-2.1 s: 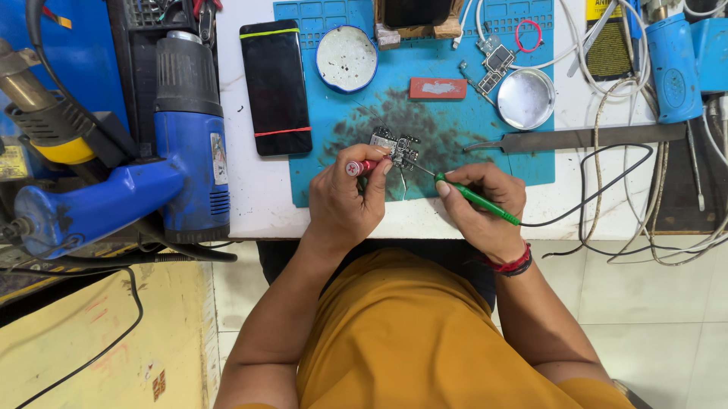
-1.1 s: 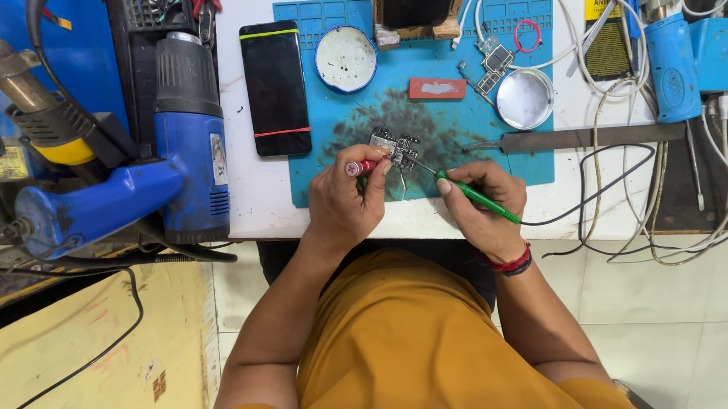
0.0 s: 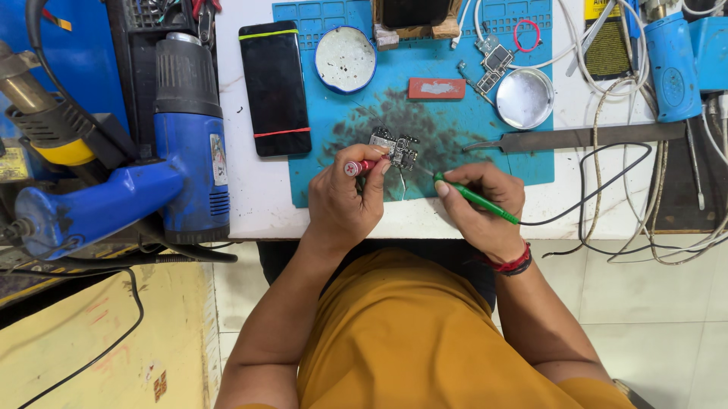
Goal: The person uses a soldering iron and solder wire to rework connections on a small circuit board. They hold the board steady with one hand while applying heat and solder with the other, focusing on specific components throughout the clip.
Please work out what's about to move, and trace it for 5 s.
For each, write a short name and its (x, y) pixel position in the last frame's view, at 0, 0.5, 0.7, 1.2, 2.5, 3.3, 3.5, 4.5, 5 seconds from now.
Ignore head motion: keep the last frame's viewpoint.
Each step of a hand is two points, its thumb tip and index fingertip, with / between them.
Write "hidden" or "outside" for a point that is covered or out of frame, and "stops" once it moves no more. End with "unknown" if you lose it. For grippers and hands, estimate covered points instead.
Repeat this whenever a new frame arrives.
green soldering iron: (469, 194) (469, 192) (467, 191) (467, 194) (468, 194) (431, 167) (436, 169) (463, 175) (459, 196)
red precision screwdriver: (363, 167) (363, 167) (363, 166) (362, 166) (362, 167) (342, 159) (338, 162) (362, 166) (364, 168)
small phone circuit board: (394, 149) (393, 149) (393, 148) (394, 148) (393, 149) (392, 152) (399, 165) (391, 159) (393, 149)
left hand: (387, 159)/(373, 156) (386, 160)/(372, 155) (386, 159)/(372, 156) (386, 159)/(372, 156) (385, 161)/(372, 156) (365, 154)/(356, 147) (361, 155)/(350, 150) (386, 162)/(370, 156) (386, 160)/(371, 153)
right hand: (443, 184)/(450, 177) (443, 183)/(450, 176) (442, 183)/(450, 173) (441, 186)/(448, 178) (444, 184)/(451, 178) (409, 174)/(413, 144) (422, 164)/(412, 144) (454, 175)/(461, 148) (442, 186)/(450, 182)

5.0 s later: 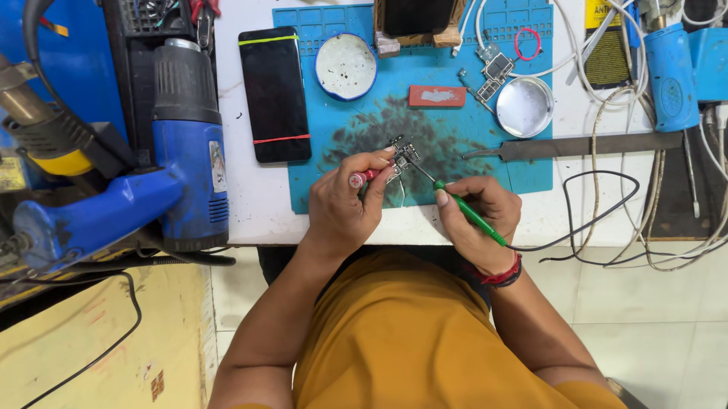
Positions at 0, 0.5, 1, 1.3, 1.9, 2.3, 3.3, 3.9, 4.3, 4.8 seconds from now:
green soldering iron: (461, 204) (462, 208) (489, 170) (495, 166) (497, 169) (472, 210) stops
red precision screwdriver: (369, 176) (365, 179) (355, 174) (358, 178) (344, 203) (373, 186) stops
left hand: (391, 169)/(377, 162) (387, 168)/(376, 165) (379, 170)/(368, 163) (382, 169)/(371, 164) (370, 192)/(363, 182) (397, 177)/(389, 170) stops
right hand: (444, 194)/(452, 190) (446, 198)/(453, 194) (478, 162)/(487, 152) (480, 155)/(488, 147) (483, 163)/(491, 148) (453, 199)/(462, 194) (449, 200)/(458, 195) (450, 199)/(458, 192) (448, 198)/(455, 191) (454, 197)/(461, 188)

